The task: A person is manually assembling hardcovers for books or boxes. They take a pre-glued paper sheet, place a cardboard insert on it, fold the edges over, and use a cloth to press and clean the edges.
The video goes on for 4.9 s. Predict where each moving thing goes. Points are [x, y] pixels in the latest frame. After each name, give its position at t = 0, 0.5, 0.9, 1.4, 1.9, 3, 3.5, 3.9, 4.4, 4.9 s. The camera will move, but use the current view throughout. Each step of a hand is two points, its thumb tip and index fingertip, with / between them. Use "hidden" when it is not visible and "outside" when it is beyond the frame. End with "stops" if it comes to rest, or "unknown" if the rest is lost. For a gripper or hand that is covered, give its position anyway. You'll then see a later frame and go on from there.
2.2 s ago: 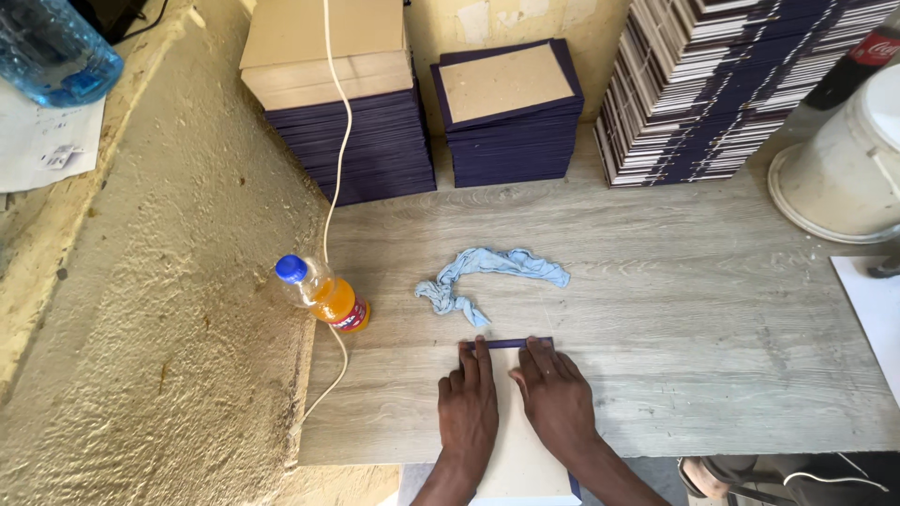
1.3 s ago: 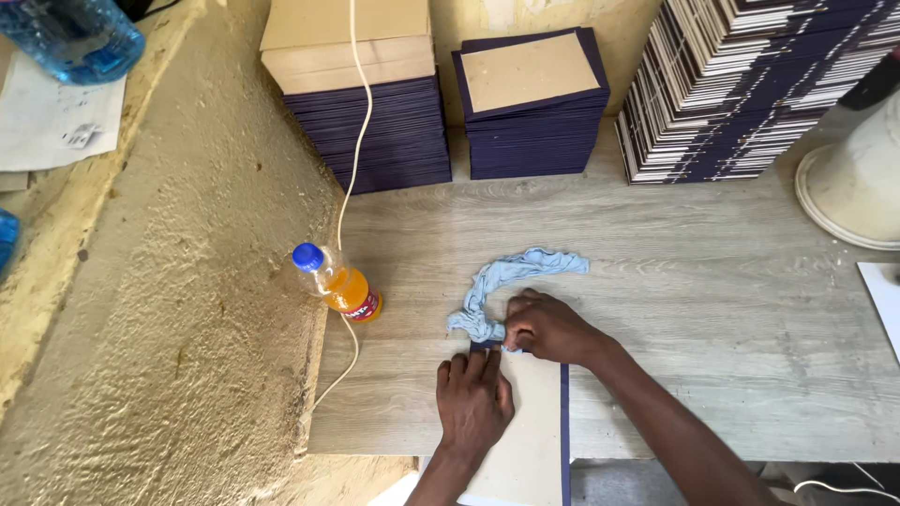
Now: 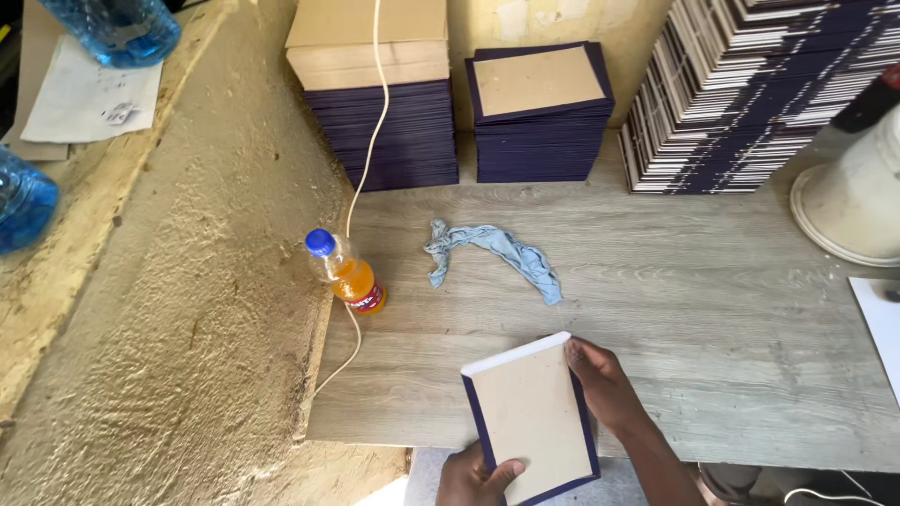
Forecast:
light blue cloth rag: [495, 245] [495, 245] [495, 245] [495, 245] [495, 245] [495, 245] [505, 281] [516, 279] [529, 277] [522, 264]
left hand: [522, 471]/[514, 452] [479, 389]/[481, 382] [473, 387]/[473, 380] [473, 387]/[473, 375] [481, 383]/[504, 380] [526, 381]/[513, 345] [512, 386]/[512, 356] [513, 386]/[511, 354] [514, 385]/[514, 355] [517, 389]/[514, 362]
right hand: [568, 356]/[552, 367] [570, 364]/[573, 358] [575, 370]/[564, 365] [577, 370]/[573, 371] [596, 368]/[587, 371] [532, 389]/[548, 391] [559, 363]/[564, 364] [571, 365]/[574, 365] [572, 360]/[574, 366] [527, 355]/[537, 354]

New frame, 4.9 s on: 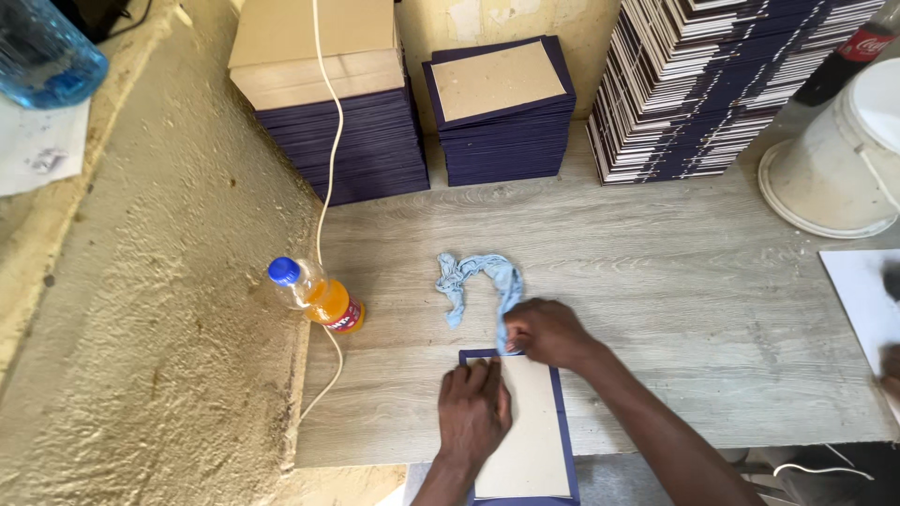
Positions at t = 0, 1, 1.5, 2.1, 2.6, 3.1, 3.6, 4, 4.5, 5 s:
light blue cloth rag: [489, 275] [463, 332] stops
cardboard cover wrapped in navy paper: [519, 427] [522, 432] [544, 461] [549, 474] [547, 435] [523, 306] [505, 289] [519, 299] [518, 304] [517, 309]
left hand: [501, 394]/[496, 367] [492, 381]/[475, 352] [487, 441]/[489, 438] [471, 439]/[486, 447] [488, 449]/[500, 453] [471, 347]/[477, 370] [456, 338]/[469, 350] [463, 353]/[483, 362] [455, 348]/[473, 338] [450, 343]/[472, 341]
right hand: [510, 357]/[519, 356] [584, 483]/[573, 473] [633, 429]/[619, 428] [627, 439]/[638, 466] [652, 421]/[635, 437] [585, 338]/[571, 331] [579, 337]/[566, 346] [593, 341]/[589, 360] [591, 350]/[588, 369] [590, 357]/[578, 370]

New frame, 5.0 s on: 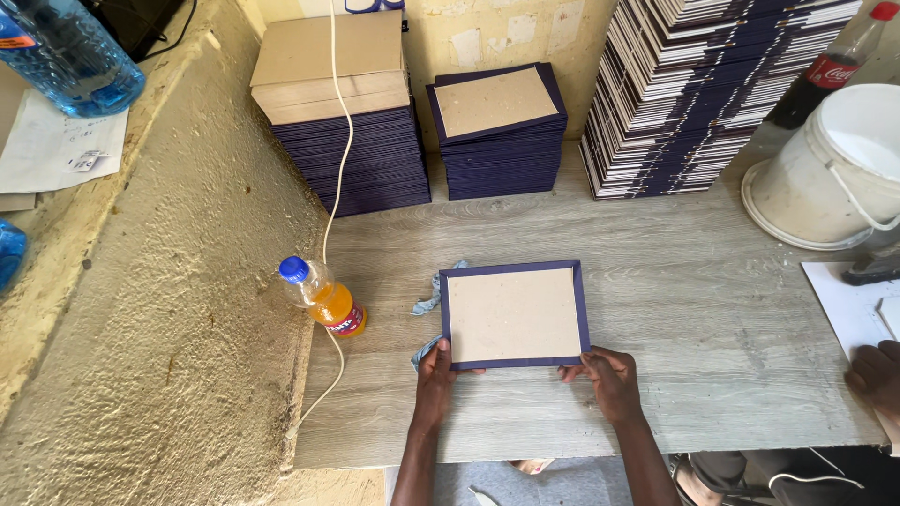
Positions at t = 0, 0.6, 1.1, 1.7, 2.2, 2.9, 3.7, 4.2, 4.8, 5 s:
cardboard cover wrapped in navy paper: [515, 315] [509, 357] [522, 377] [521, 400] [523, 401] stops
left hand: [449, 347]/[470, 345] [438, 346]/[463, 354] [448, 348]/[466, 349] [458, 353]/[453, 379] [455, 350]/[450, 381] [453, 359]/[482, 357] [456, 352]/[449, 378] [493, 354]/[472, 342] [514, 357]/[444, 324] [512, 370]/[450, 322]
right hand: [585, 363]/[574, 376] [581, 361]/[601, 386] [589, 361]/[605, 382] [590, 355]/[572, 366] [587, 348]/[600, 375] [591, 352]/[577, 355] [589, 355]/[574, 361] stops

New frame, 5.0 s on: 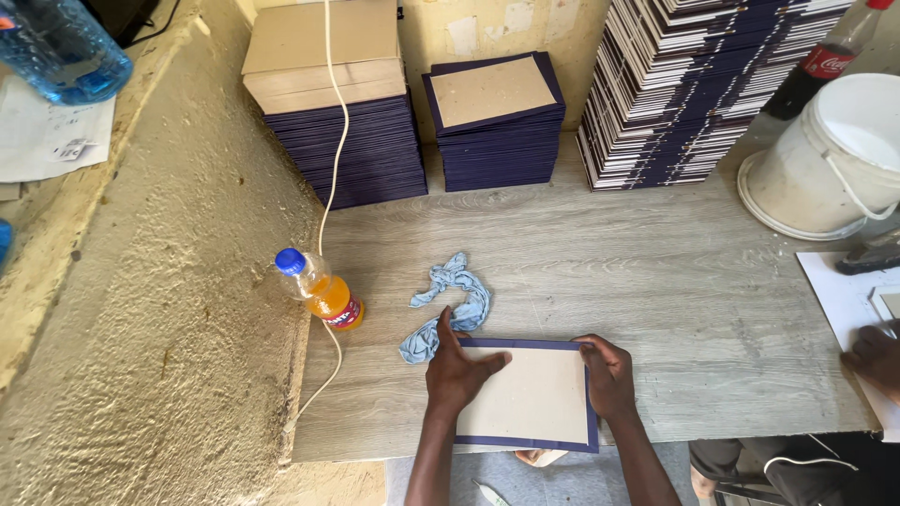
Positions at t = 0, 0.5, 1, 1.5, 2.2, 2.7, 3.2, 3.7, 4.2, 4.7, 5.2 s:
cardboard cover wrapped in navy paper: [526, 394] [534, 341] [501, 300] [510, 310] [510, 364] [513, 391] [519, 407] [528, 328] [530, 95] [525, 80] [492, 80]
left hand: [510, 363]/[446, 317] [459, 355]/[475, 363] [441, 347]/[455, 357] [440, 352]/[450, 357] [448, 351]/[444, 368] [448, 353]/[469, 347] [451, 354]/[454, 364] [435, 353]/[457, 361] [501, 259]/[500, 245] [517, 146]/[504, 122] [557, 281]/[562, 259]
right hand: [587, 352]/[572, 357] [612, 336]/[608, 336] [571, 356]/[553, 351] [574, 359]/[565, 375] [581, 357]/[599, 381] [586, 354]/[574, 356] [584, 356]/[604, 380] [581, 345]/[569, 359] [573, 133]/[556, 117] [510, 120]/[485, 98] [468, 148]/[473, 110]

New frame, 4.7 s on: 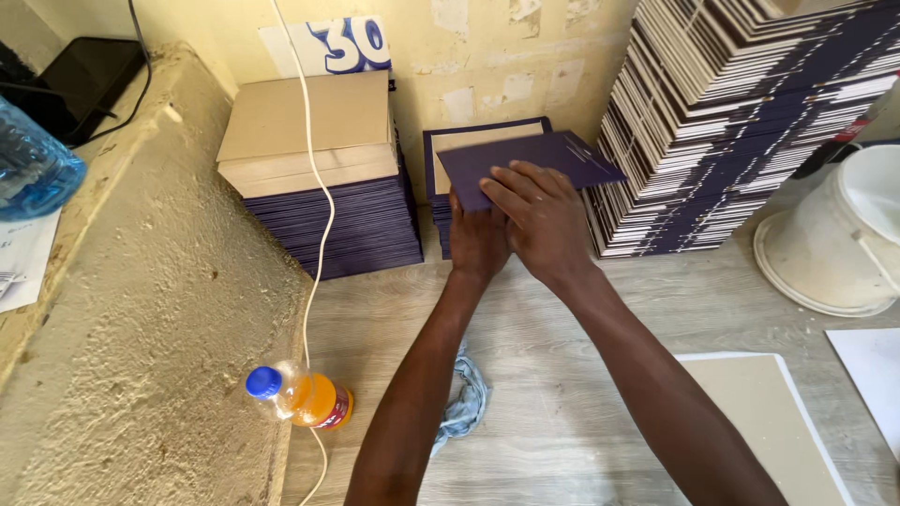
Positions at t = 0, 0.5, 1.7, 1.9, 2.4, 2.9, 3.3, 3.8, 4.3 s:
light blue cloth rag: [465, 402] [465, 402] [465, 402] [465, 402] [465, 402] [465, 402] [465, 402] [491, 409] [528, 420]
cardboard cover wrapped in navy paper: [527, 167] [490, 159] stops
cardboard cover wrapped in navy paper: [759, 426] [759, 426] outside outside [540, 479] [540, 485] [539, 486] [548, 492] [546, 492]
left hand: [518, 221]/[503, 195] [565, 366]/[570, 339] [477, 505]/[510, 472] outside [484, 437]/[483, 422] [523, 467]/[516, 424] [526, 463]/[524, 421] [519, 469]/[524, 432] [518, 468]/[520, 434]
right hand: [511, 209]/[484, 187] [466, 230]/[470, 188] outside [591, 492]/[602, 493] [528, 459]/[552, 420] [526, 467]/[515, 435] [528, 467]/[530, 445] [527, 426]/[534, 433] [562, 447]/[569, 453]

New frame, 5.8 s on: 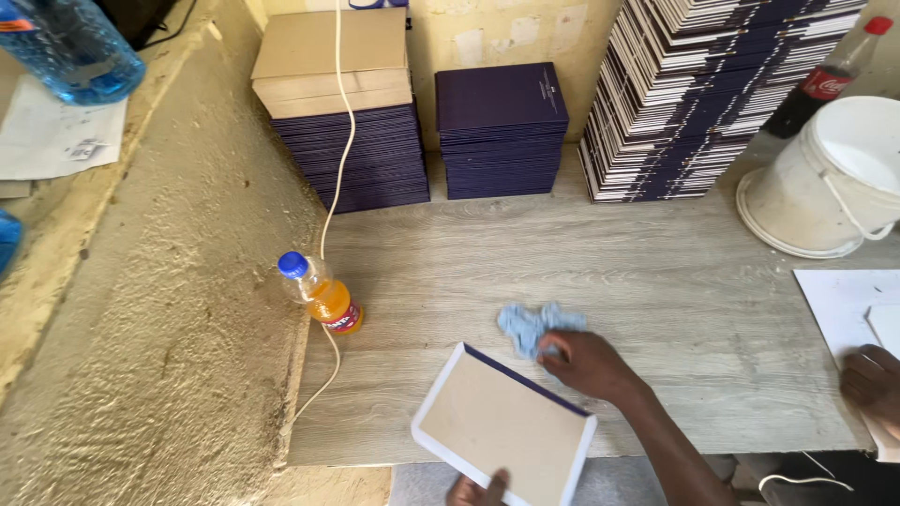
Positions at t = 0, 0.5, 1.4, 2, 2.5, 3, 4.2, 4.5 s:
light blue cloth rag: [534, 327] [542, 232] [542, 232] [542, 232] [528, 257] [518, 315] [476, 266] [476, 266]
cardboard cover wrapped in navy paper: [505, 427] [524, 447] [513, 380] [514, 382] [519, 381] [519, 382] [508, 414] [527, 411]
left hand: [507, 476]/[495, 460] [496, 429]/[497, 426] [491, 372]/[490, 343] [500, 367]/[501, 333] [499, 364]/[500, 336] [498, 365]/[499, 339] [495, 443]/[484, 420] [503, 421]/[483, 384]
right hand: [543, 364]/[540, 363] [552, 417]/[567, 417] [505, 355]/[509, 353] [513, 388]/[508, 361] [515, 322]/[512, 328] [542, 364]/[541, 362] [552, 363]/[537, 370] [576, 355]/[582, 381]

